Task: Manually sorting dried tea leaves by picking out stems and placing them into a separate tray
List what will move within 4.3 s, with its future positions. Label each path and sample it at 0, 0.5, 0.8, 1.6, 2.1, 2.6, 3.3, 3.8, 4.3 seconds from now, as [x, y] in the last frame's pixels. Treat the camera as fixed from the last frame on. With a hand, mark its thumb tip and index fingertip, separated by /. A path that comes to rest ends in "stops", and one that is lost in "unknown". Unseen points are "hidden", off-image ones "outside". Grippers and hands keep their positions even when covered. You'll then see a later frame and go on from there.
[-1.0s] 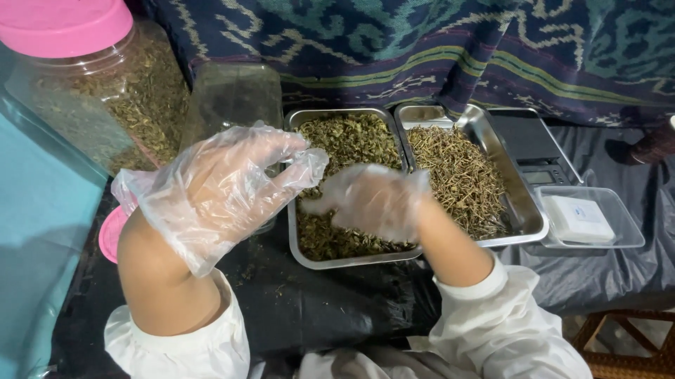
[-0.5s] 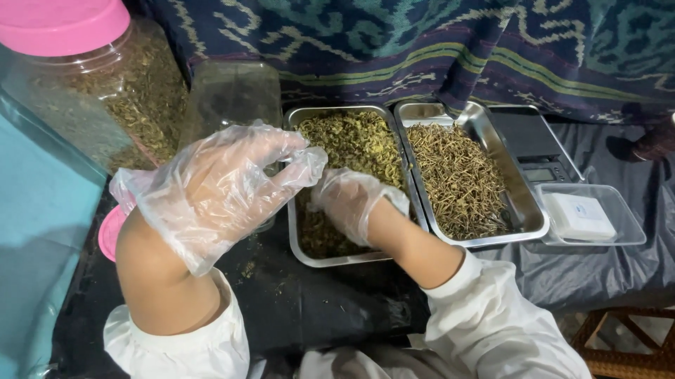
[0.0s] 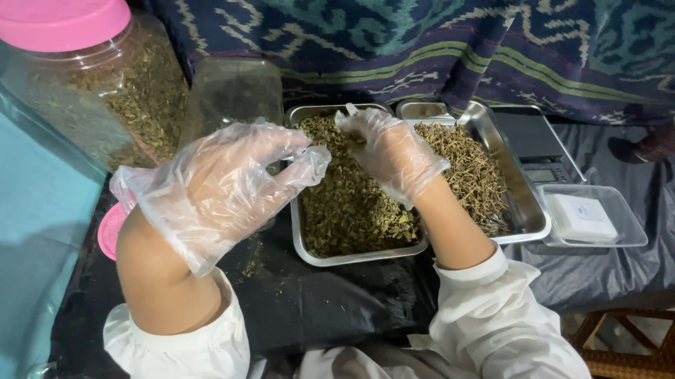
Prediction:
right hand: [351, 150]/[337, 123] [339, 201]/[334, 191] [371, 177]/[333, 154] [354, 168]/[362, 160] [358, 238]/[332, 190] [363, 178]/[354, 191] [380, 129]/[390, 148] [398, 195]/[397, 179] [390, 173]/[384, 187]

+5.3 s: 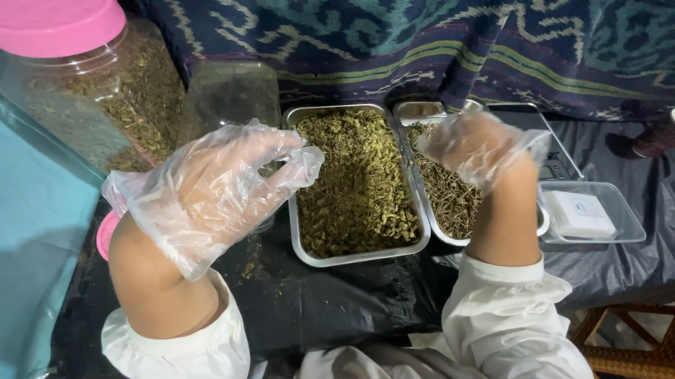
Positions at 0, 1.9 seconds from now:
right hand: [416, 135]/[452, 170] [359, 170]/[358, 160]

